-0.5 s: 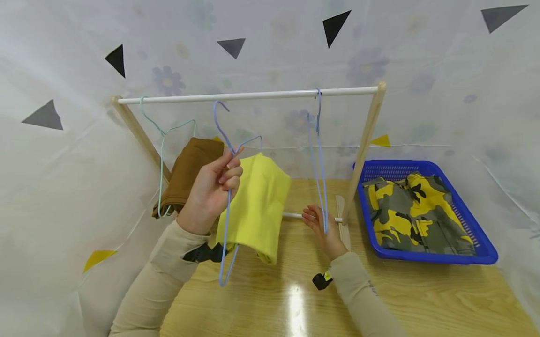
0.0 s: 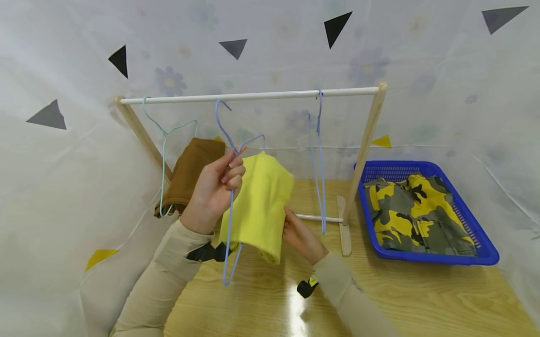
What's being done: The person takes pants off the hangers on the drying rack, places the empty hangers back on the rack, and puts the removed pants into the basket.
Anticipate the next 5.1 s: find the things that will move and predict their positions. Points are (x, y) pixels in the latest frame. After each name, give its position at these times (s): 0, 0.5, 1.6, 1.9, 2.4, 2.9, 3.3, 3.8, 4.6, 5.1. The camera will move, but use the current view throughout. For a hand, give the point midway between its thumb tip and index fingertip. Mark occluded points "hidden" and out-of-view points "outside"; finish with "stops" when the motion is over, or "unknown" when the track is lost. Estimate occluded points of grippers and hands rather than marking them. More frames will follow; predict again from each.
yellow folded pants: (262, 204) (255, 205) (262, 201) (264, 201) (266, 198) (264, 195) (264, 196) (267, 190) (271, 187) (279, 184)
light blue wire hanger: (234, 189) (225, 189) (221, 193) (222, 196) (226, 206) (226, 213) (226, 218) (224, 250) stops
left hand: (239, 149) (229, 148) (226, 155) (225, 157) (231, 168) (231, 175) (231, 181) (236, 192) stops
right hand: (282, 208) (272, 209) (287, 196) (286, 192) (284, 186) (282, 184) (282, 185) (286, 179) (293, 177) (305, 171)

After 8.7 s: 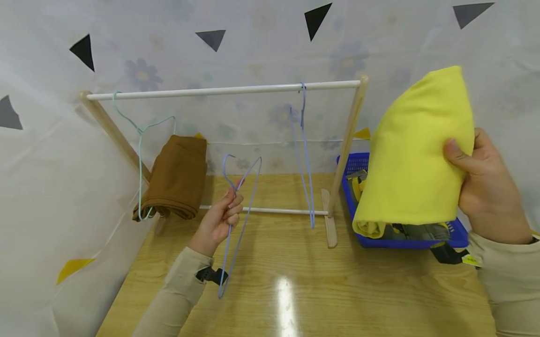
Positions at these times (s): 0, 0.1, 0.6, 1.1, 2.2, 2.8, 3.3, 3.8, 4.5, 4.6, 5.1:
yellow folded pants: (415, 157) (413, 159) (406, 167) (397, 170) (380, 173) (379, 179) (379, 181) (387, 185) (396, 188) (397, 188) (401, 191)
right hand: (454, 141) (449, 144) (434, 151) (418, 154) (398, 155) (397, 163) (393, 165) (405, 171) (424, 175) (426, 176) (429, 188)

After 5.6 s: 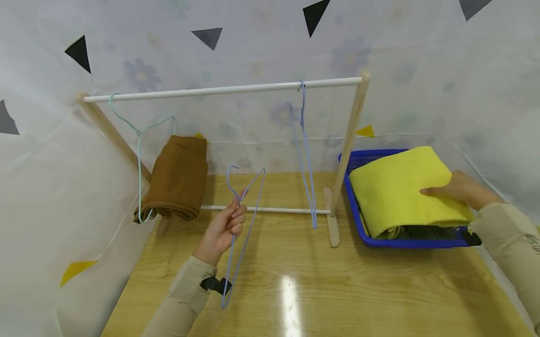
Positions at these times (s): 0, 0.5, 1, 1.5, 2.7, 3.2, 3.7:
yellow folded pants: (405, 192) (405, 196) (402, 197) (399, 198) (393, 201) stops
right hand: (438, 189) (436, 182) (431, 185) (429, 189) (421, 196) stops

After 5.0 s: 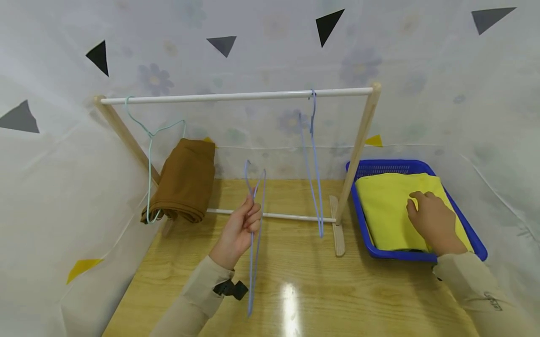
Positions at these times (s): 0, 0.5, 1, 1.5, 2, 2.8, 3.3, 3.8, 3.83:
light blue wire hanger: (256, 227) (261, 214) (264, 187) (270, 169) (269, 163) (267, 166) (269, 168) (271, 162) (270, 163)
left hand: (255, 191) (257, 185) (256, 158) (259, 128) (260, 122) (259, 132) (265, 130) (268, 141) (268, 141)
right hand: (413, 200) (402, 203) (393, 211) (392, 218) (399, 225) (396, 227) (400, 231) (398, 237) (398, 237)

